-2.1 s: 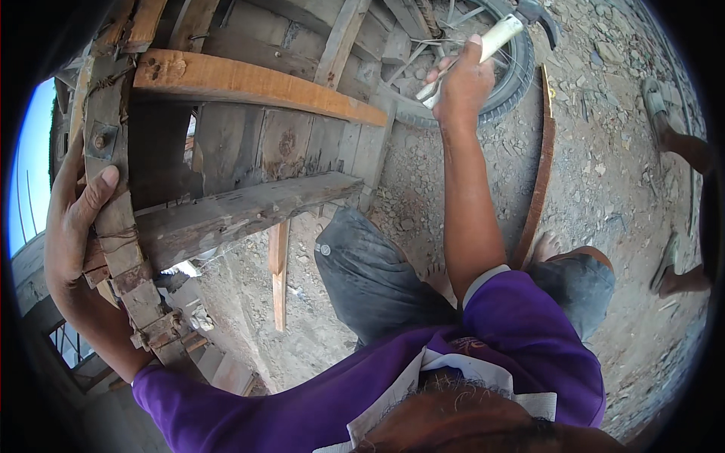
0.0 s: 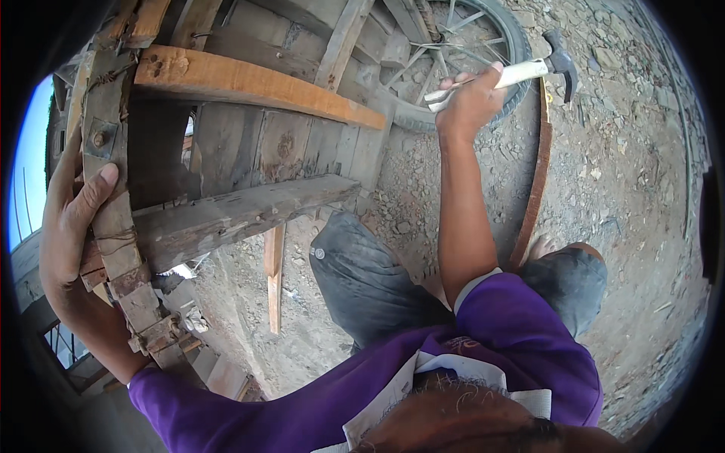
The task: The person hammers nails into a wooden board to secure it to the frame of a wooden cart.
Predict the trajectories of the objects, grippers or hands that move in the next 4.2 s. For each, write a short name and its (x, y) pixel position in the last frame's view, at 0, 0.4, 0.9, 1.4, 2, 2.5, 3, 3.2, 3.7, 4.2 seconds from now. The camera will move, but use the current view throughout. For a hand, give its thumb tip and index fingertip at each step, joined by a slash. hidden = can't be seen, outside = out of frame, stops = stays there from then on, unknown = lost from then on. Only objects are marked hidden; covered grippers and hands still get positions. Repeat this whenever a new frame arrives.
claw hammer with white handle: (510, 75) (418, 64) (420, 46) (514, 78) (473, 50) (437, 59) (419, 52) (433, 63) (427, 49) (462, 60)
left hand: (113, 169)/(95, 131) (123, 157)/(102, 121) (118, 157)/(103, 119) (122, 155)/(105, 117) (117, 163)/(100, 125) (121, 151)/(105, 114) (114, 170)/(97, 131) (119, 160)/(101, 124) stops
right hand: (451, 60)/(441, 70) (416, 66)/(411, 81) (420, 52)/(414, 71) (457, 52)/(445, 63) (442, 51)/(434, 65) (457, 49)/(444, 60) (409, 60)/(410, 76) (454, 50)/(444, 63) (414, 65)/(416, 70) (433, 59)/(432, 61)

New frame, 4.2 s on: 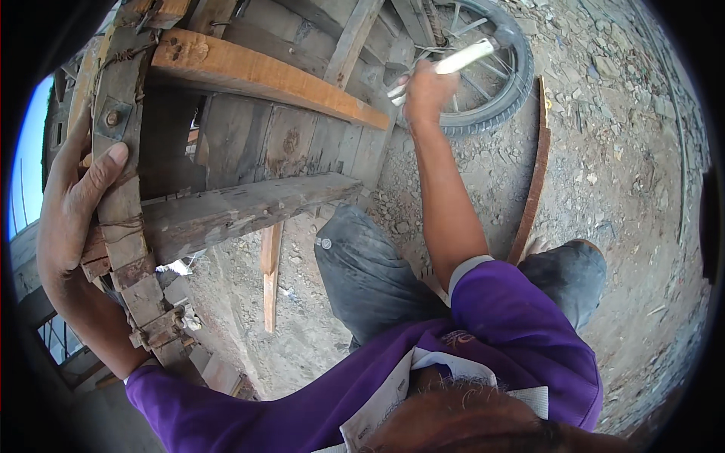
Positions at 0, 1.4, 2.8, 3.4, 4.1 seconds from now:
claw hammer with white handle: (459, 61) (429, 157) (445, 205) stops
left hand: (119, 149)/(100, 116) (122, 156)/(88, 114) (124, 150)/(86, 107) (120, 152)/(80, 104) (119, 157)/(77, 108)
right hand: (431, 60)/(430, 62) (410, 172)/(411, 173) unknown

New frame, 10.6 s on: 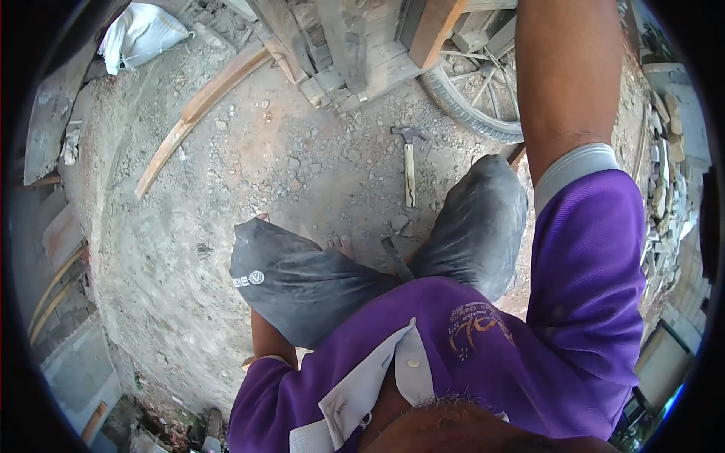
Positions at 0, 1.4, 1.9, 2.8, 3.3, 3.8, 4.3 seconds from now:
claw hammer with white handle: (409, 164) (409, 164) (400, 167) (424, 136) (483, 101) (497, 96) (518, 102)
left hand: (268, 230)/(267, 221) (423, 199)/(427, 203) (396, 150)/(398, 146) (518, 7)/outside (480, 8)/(473, 4) outside (518, 3)/outside
right hand: outside (454, 26)/(443, 18) (405, 177)/(404, 174) (419, 133)/(419, 138) (476, 97)/(470, 102) (492, 90)/(482, 94) (505, 95)/(498, 101)

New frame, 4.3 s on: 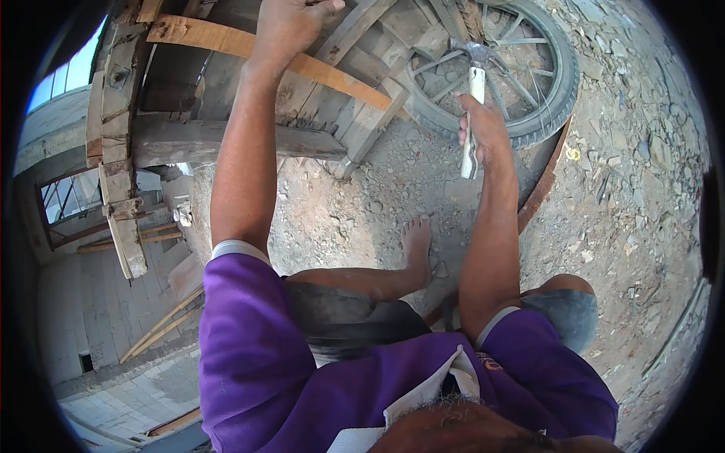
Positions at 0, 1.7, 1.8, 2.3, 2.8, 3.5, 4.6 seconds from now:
claw hammer with white handle: (476, 96) (422, 181) (430, 180) (430, 168) (434, 130) (437, 125) (437, 133)
small metal nail: (316, 3) hidden hidden (344, 22) hidden hidden (377, 38)
left hand: (342, 6)/(336, 3) (84, 148)/(93, 145) (86, 144)/(93, 143) (342, 32)/(339, 26) (369, 36)/(371, 35) (364, 261)/(366, 267) (364, 36)/(367, 33)
right hand: (458, 96)/(461, 107) (416, 188)/(420, 187) (421, 189)/(425, 188) (428, 181)/(430, 186) (436, 147)/(439, 148) (426, 132)/(432, 144) (416, 140)/(427, 143)

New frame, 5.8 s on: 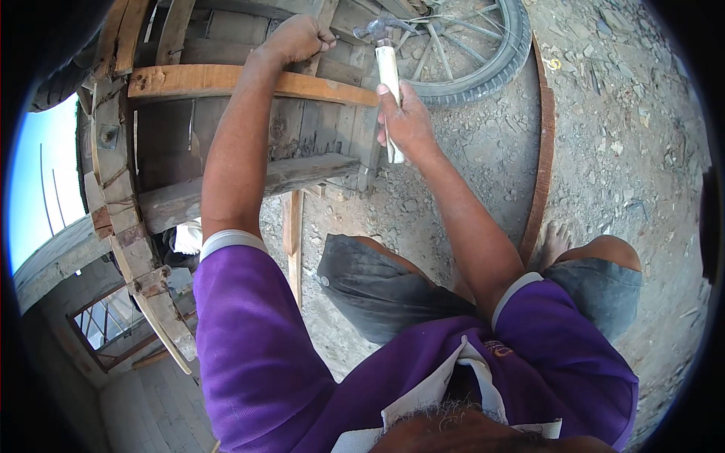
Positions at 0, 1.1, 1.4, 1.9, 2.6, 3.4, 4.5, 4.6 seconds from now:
claw hammer with white handle: (389, 79) (405, 64) (382, 73) (393, 72) (384, 76) (399, 64) (389, 68) (408, 58)
left hand: (327, 45)/(330, 39) (326, 47)/(327, 41) (326, 48)/(327, 42) (316, 48)/(318, 38) (211, 73)/(173, 106) (223, 70)/(190, 90) (218, 74)/(191, 89) (218, 72)/(191, 90)
right hand: (380, 88)/(384, 94) (391, 71)/(393, 84) (373, 80)/(378, 95) (379, 81)/(382, 92) (380, 79)/(382, 94) (386, 72)/(390, 87) (373, 79)/(378, 91) (386, 68)/(386, 79)

